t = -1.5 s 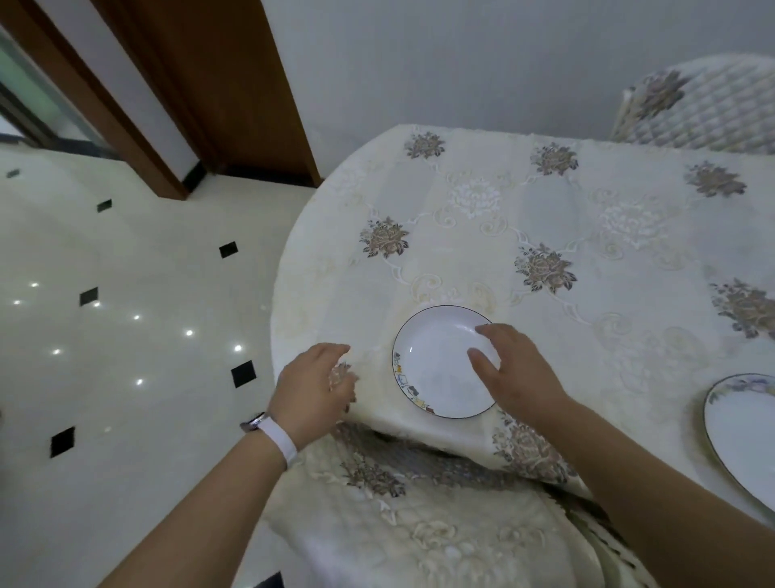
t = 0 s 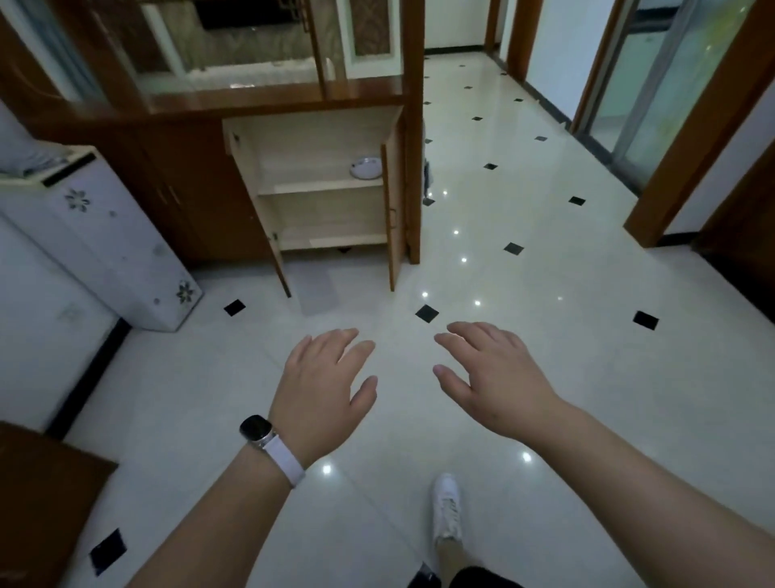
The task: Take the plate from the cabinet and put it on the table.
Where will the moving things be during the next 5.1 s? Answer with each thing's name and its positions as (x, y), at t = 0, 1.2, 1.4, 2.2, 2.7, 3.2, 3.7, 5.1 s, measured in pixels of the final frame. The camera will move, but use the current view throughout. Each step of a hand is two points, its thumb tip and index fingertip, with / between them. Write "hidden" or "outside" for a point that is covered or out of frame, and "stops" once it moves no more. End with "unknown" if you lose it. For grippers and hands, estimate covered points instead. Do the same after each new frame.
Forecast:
left hand: (368, 380)/(365, 352) (312, 183)/(308, 177) (286, 167)/(286, 161) (269, 139)/(271, 132) (292, 116)/(293, 116) (307, 119)/(310, 119) (333, 152)/(333, 154) (355, 170)/(356, 168)
right hand: (442, 367)/(443, 346) (354, 161)/(354, 153) (325, 146)/(329, 141) (301, 125)/(310, 127) (317, 114)/(323, 116) (331, 114)/(336, 119) (352, 147)/(358, 151) (375, 172)/(384, 171)

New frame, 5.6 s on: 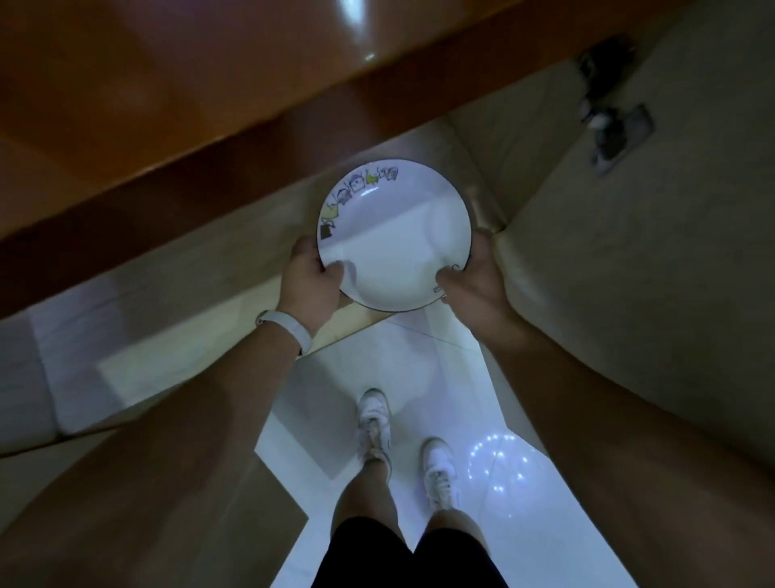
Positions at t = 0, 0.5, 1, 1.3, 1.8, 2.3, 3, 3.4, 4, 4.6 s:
white plate with dark rim and cartoon figures: (394, 235) (424, 323) hidden hidden hidden hidden hidden hidden hidden hidden
left hand: (338, 266)/(338, 247) (331, 362)/(321, 339) (205, 514)/(155, 425) unknown
right hand: (445, 278)/(448, 241) (508, 381)/(512, 305) outside unknown

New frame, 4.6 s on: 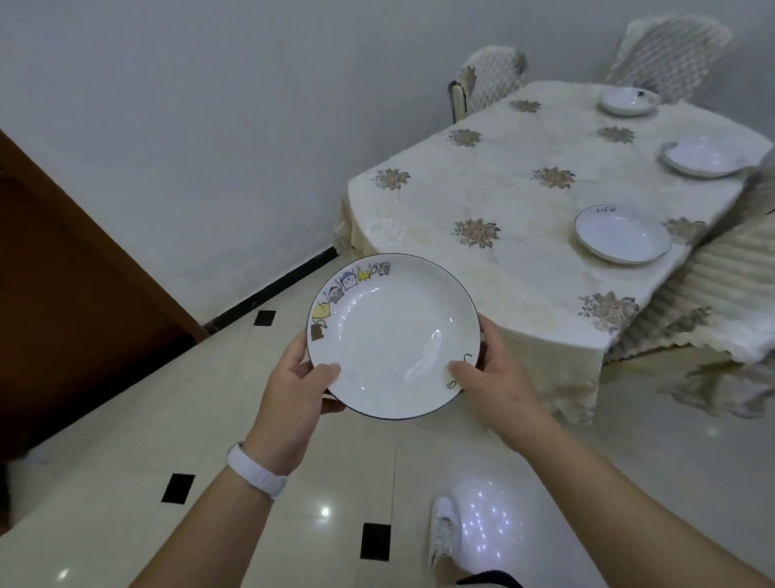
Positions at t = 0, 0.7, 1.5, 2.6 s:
white plate with dark rim and cartoon figures: (394, 336) (383, 210) (411, 165) (446, 229)
left hand: (339, 368)/(336, 327) (345, 227)/(347, 201) (379, 168)/(392, 149) (415, 223)/(430, 210)
right hand: (457, 370)/(456, 321) (418, 233)/(423, 201) (423, 190)/(444, 170) (451, 253)/(477, 249)

